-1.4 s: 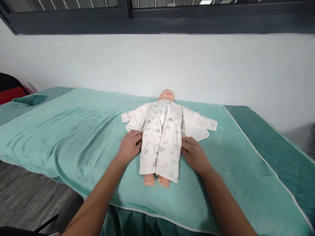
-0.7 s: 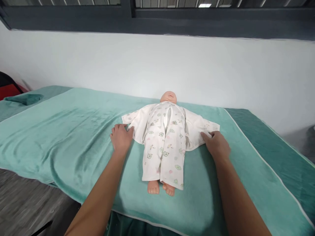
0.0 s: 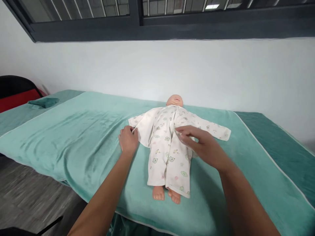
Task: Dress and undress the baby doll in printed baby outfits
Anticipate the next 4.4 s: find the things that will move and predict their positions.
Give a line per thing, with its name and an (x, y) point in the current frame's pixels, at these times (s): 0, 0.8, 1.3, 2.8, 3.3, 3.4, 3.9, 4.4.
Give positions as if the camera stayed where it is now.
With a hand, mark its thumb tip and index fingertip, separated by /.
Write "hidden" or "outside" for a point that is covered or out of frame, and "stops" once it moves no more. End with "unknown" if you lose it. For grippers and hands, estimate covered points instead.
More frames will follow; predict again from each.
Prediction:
left hand: (135, 129)/(134, 130) (134, 128)/(132, 130) (139, 123)/(137, 126) (180, 105)/(176, 108) (173, 101)/(172, 103) (172, 102)/(171, 103) (157, 132)/(159, 132) (143, 136)/(144, 132)
right hand: (181, 134)/(182, 140) (186, 114)/(186, 112) (177, 122)/(177, 112) (179, 121)/(177, 113) (181, 120)/(180, 113) (185, 120)/(183, 116) (179, 128)/(186, 136) (188, 145)/(190, 153)

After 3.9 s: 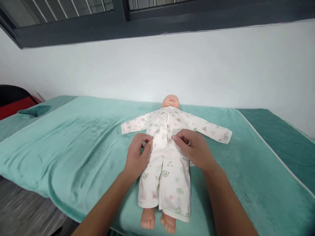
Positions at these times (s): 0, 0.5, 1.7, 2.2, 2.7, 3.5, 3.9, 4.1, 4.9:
left hand: (150, 140)/(152, 140) (136, 144)/(137, 139) (123, 123)/(119, 113) (122, 124)/(119, 114) (122, 123)/(122, 117) (117, 133)/(123, 127) (122, 135)/(127, 131) stops
right hand: (173, 135)/(182, 144) (184, 154)/(187, 164) (225, 133)/(230, 123) (228, 134)/(234, 123) (227, 133)/(234, 125) (211, 156)/(211, 148) (158, 212)/(150, 204) (159, 201)/(152, 208) (148, 219)/(139, 211)

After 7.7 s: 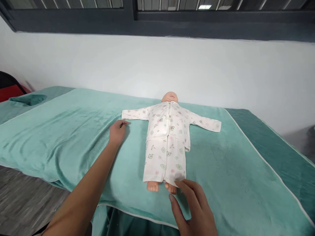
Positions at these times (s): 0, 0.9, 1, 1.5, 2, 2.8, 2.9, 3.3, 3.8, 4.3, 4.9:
white printed baby pants: (165, 159) (165, 167) stops
left hand: (124, 125)/(128, 123) (168, 103)/(169, 105) (169, 102)/(169, 103) (170, 99)/(170, 100) (171, 99)/(170, 100) (167, 105)/(170, 104) (166, 106)/(170, 105) (164, 107)/(169, 104) (165, 105)/(167, 105) (170, 109)/(169, 111) (170, 106)/(169, 109)
right hand: (175, 193)/(175, 181) (172, 104)/(173, 106) (173, 104)/(173, 106) (172, 99)/(172, 101) (170, 101)/(171, 102) (170, 113)/(170, 106) (170, 115)/(170, 108) (169, 109)/(168, 106) (171, 110)/(171, 104) (172, 110)/(174, 112) (173, 109)/(172, 110)

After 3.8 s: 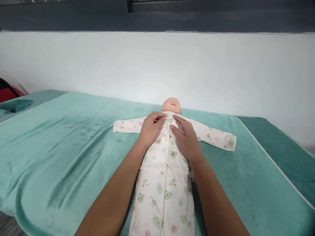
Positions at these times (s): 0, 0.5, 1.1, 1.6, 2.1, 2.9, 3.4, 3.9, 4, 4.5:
left hand: (164, 118)/(168, 116) (171, 124)/(169, 125) (171, 121)/(170, 124) (171, 123)/(171, 123) (170, 125)/(170, 123) (168, 128)/(168, 132) (169, 142)/(167, 141) (168, 144)/(166, 142) (168, 143)/(166, 142) (169, 141)/(165, 141)
right hand: (172, 125)/(172, 117) (173, 124)/(175, 126) (174, 124)/(173, 124) (172, 128)/(172, 126) (170, 131)/(170, 126) (175, 130)/(174, 132) (169, 145)/(174, 145) (174, 146)/(173, 145) (174, 145)/(173, 144) (171, 141)/(173, 143)

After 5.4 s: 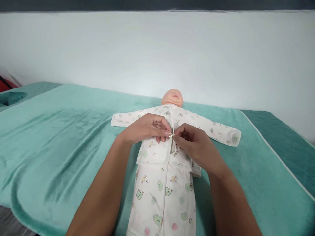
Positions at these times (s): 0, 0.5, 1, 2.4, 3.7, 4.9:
left hand: (173, 134)/(170, 134) (173, 135)/(169, 134) (174, 135)/(169, 134) (165, 136)/(168, 130) (172, 138)/(168, 139) (167, 136)/(165, 137)

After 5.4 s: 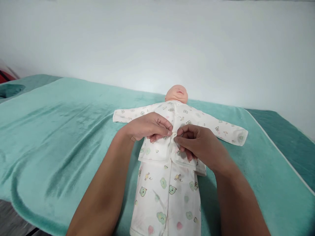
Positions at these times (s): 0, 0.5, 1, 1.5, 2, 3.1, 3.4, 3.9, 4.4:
left hand: (171, 135)/(167, 137) (174, 135)/(171, 132) (175, 132)/(174, 135) (178, 134)/(169, 137) (176, 135)/(170, 134) (166, 113)/(178, 116) (164, 113)/(176, 115) (163, 113)/(179, 107) (165, 112)/(178, 102)
right hand: (177, 139)/(178, 138) (178, 137)/(177, 137) (177, 135)/(178, 138) (177, 128)/(179, 135) (177, 128)/(179, 139) (185, 121)/(178, 117) (184, 122)/(177, 116) (183, 122)/(180, 112) unknown

